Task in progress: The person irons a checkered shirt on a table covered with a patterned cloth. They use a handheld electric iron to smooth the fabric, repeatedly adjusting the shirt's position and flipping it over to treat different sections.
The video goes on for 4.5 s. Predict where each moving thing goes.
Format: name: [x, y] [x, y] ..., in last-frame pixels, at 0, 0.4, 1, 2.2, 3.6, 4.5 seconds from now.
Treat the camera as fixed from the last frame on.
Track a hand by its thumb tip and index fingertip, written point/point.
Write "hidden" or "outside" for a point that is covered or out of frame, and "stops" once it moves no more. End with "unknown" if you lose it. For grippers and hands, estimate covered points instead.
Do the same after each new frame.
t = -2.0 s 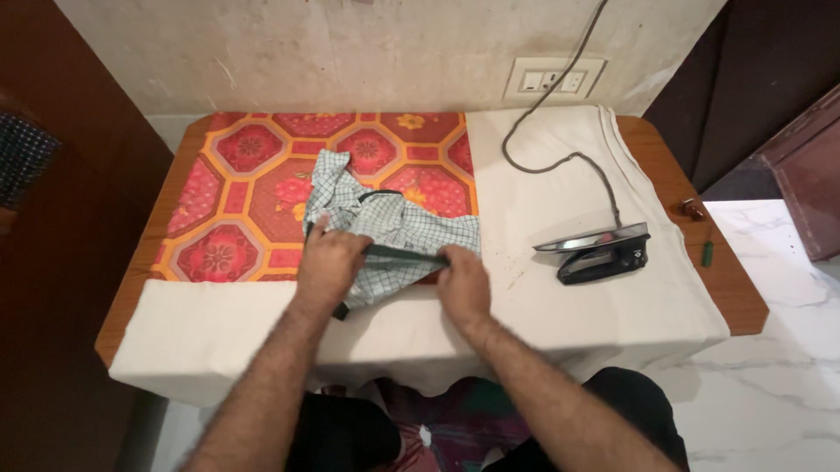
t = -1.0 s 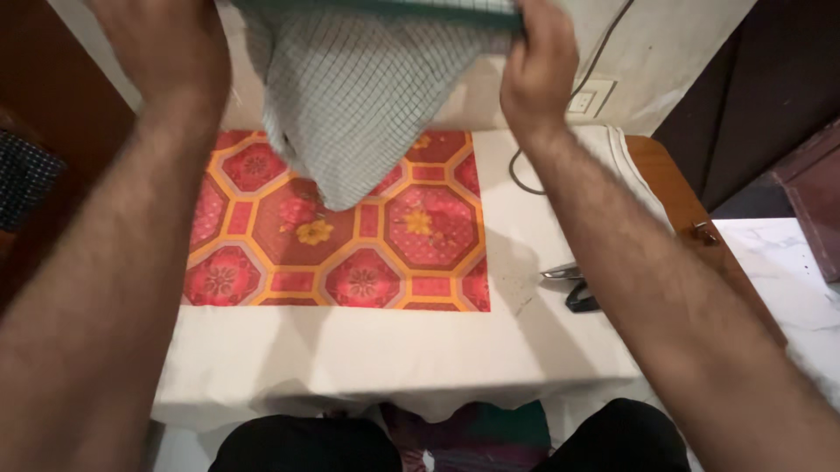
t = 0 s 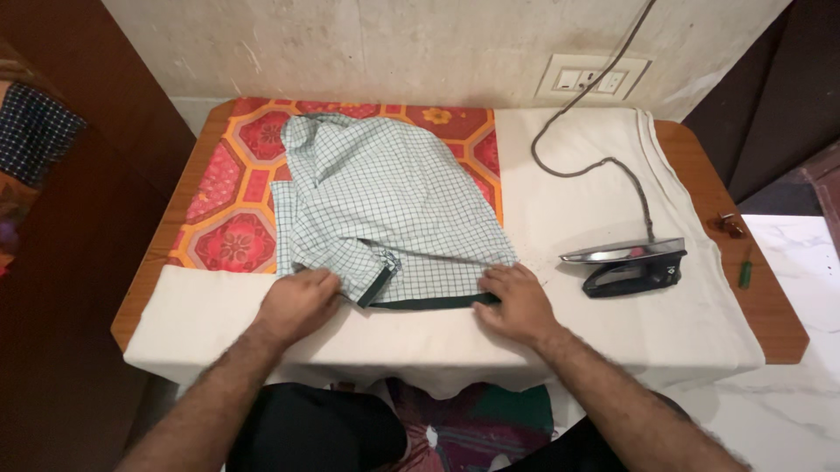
left hand: [338, 295]/[332, 289] [318, 241]/[323, 245] [369, 317]/[372, 299] [406, 269]/[403, 251] [396, 268]/[383, 237] [413, 296]/[389, 267]
right hand: [484, 308]/[482, 282] [469, 233]/[470, 221] [483, 227]/[494, 222] [420, 245]/[411, 227] [420, 268]/[433, 238] [473, 307]/[498, 274]

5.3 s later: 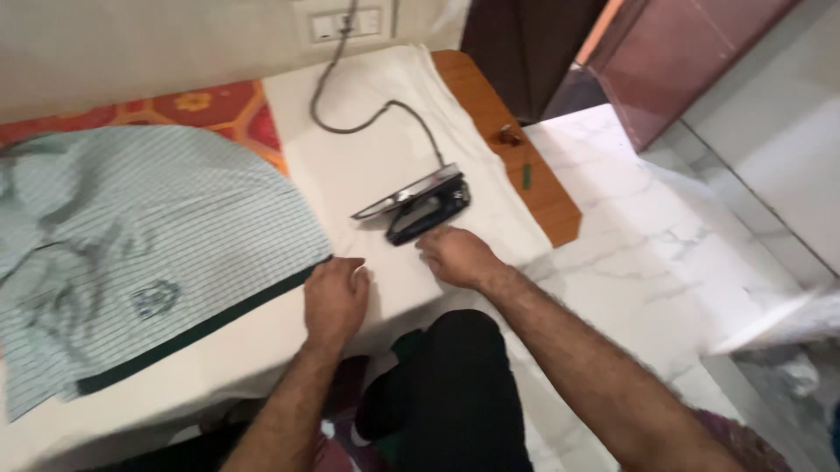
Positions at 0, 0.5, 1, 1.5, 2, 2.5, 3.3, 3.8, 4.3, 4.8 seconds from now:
green-and-white checkered shirt: [138, 243] [138, 243] [138, 243] [154, 237] [132, 240] [93, 251] [93, 251] [93, 251] [119, 238] [130, 252]
black and chrome electric iron: [419, 205] [430, 204] [272, 278] [172, 338] [303, 267] [240, 269] [293, 209] [203, 254] [152, 285] [191, 296]
left hand: [364, 271]/[361, 261] [356, 281]/[352, 270] [147, 309]/[145, 297] [87, 357]/[95, 342] [90, 351]/[83, 334] [182, 322]/[175, 311] [206, 329]/[216, 324] [150, 319]/[149, 310] [82, 322]/[90, 305] [73, 324]/[97, 306]
right hand: [428, 256]/[417, 246] [442, 228]/[429, 219] [280, 270]/[265, 248] [167, 332]/[149, 315] [310, 255]/[295, 239] [242, 264]/[226, 246] [294, 200]/[283, 183] [203, 246]/[190, 228] [157, 274]/[144, 260] [198, 286]/[183, 270]

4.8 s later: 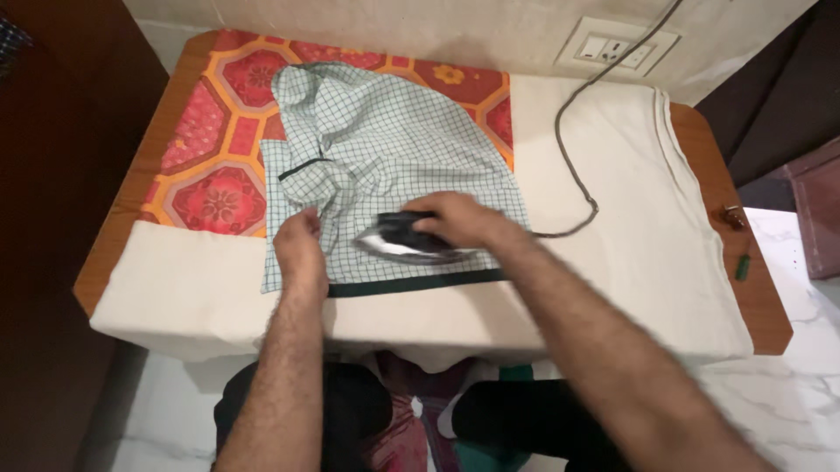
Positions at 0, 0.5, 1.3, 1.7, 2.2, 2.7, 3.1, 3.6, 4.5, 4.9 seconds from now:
black and chrome electric iron: [417, 239] [474, 239] [414, 277] [480, 268] [464, 262] [516, 230] [538, 205] [489, 191] [467, 199] [405, 234]
left hand: [300, 219]/[315, 210] [289, 220]/[312, 211] [286, 223]/[310, 215] [295, 223]/[312, 217] [396, 257]/[398, 224] [446, 282]/[454, 275] [443, 286]/[453, 279] [439, 284]/[452, 276] [316, 209]/[324, 203] [298, 206]/[309, 198]
right hand: [418, 231]/[406, 211] [477, 231]/[459, 214] [412, 270]/[399, 251] [480, 260]/[467, 238] [471, 254]/[461, 234] [523, 221]/[514, 200] [540, 196]/[532, 176] [490, 179]/[483, 157] [467, 187]/[461, 168] [405, 219]/[392, 201]

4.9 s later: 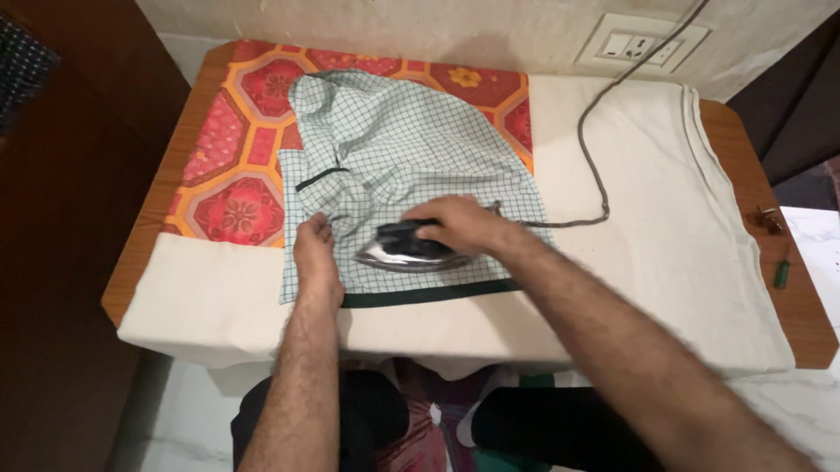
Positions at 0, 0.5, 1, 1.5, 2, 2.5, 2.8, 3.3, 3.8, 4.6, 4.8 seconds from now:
black and chrome electric iron: [417, 246] [428, 243] [396, 275] [446, 260] [405, 267] [423, 241] [449, 250] [517, 250] [554, 225] [543, 214] [496, 224]
left hand: [311, 221]/[322, 212] [313, 220]/[324, 212] [307, 222]/[323, 211] [308, 224]/[324, 213] [303, 226]/[320, 216] [306, 228]/[323, 217] [373, 246]/[359, 214] [412, 269]/[408, 238] [411, 274]/[406, 241] [393, 272]/[362, 236] [358, 238]/[340, 226]
right hand: [417, 232]/[404, 214] [432, 234]/[419, 214] [402, 262]/[387, 246] [451, 249]/[437, 231] [408, 251]/[393, 233] [426, 233]/[416, 214] [453, 236]/[439, 217] [523, 238]/[508, 219] [554, 221]/[541, 204] [540, 206]/[524, 191] [490, 217]/[477, 199]

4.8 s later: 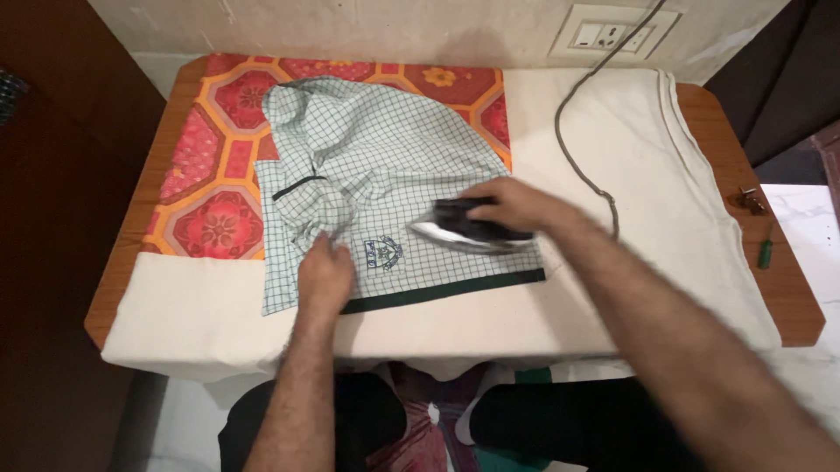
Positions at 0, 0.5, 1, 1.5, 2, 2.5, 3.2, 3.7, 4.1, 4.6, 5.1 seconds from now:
green-and-white checkered shirt: [387, 194] [387, 194] [387, 194] [387, 194] [387, 194] [395, 200] [384, 217] [373, 223] [365, 250] [368, 244] [355, 256]
black and chrome electric iron: [472, 227] [454, 262] [625, 239] [710, 211] [718, 267] [753, 300] [764, 307] stops
left hand: [343, 245]/[325, 233] [303, 232]/[303, 222] [455, 280]/[445, 247] [489, 295]/[478, 268] [487, 289]/[478, 268] [472, 280]/[477, 268] [477, 290]/[470, 284] [476, 264]/[486, 254] [433, 211]/[400, 187] [349, 245]/[349, 235] [352, 267]/[367, 250]
right hand: [474, 217]/[460, 199] [467, 247]/[449, 229] [603, 225]/[594, 204] [672, 225]/[669, 214] [683, 280]/[663, 283] [668, 292]/[666, 301] [479, 276]/[474, 265] [496, 213]/[455, 231] [415, 220]/[427, 183] [420, 225]/[422, 181] [379, 235]/[369, 226]

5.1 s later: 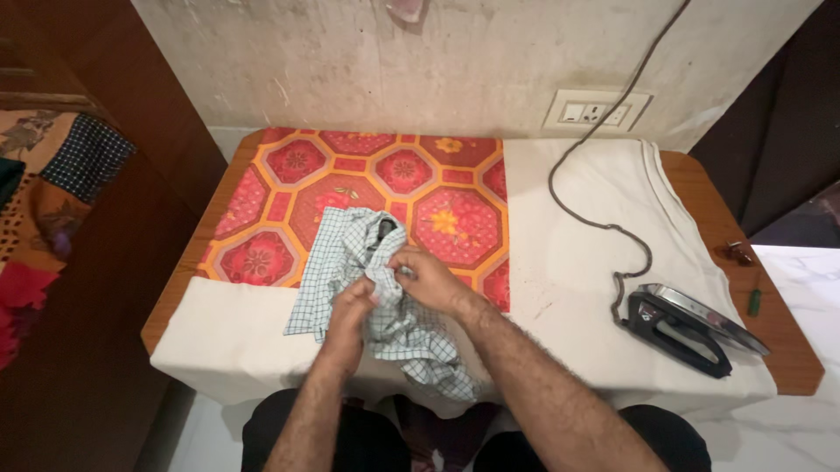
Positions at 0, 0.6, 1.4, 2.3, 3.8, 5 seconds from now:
green-and-white checkered shirt: [378, 295] [402, 318] [409, 288] [443, 274] [445, 183] [444, 230]
left hand: [374, 300]/[387, 287] [382, 231]/[393, 234] [383, 233]/[359, 203] [318, 188]/[308, 186] [365, 228]/[375, 211] [380, 310]/[386, 307]
right hand: [398, 278]/[391, 270] [400, 251]/[401, 249] [479, 227]/[477, 213] [561, 207]/[563, 187] [563, 224]/[557, 221] [529, 268]/[547, 265]

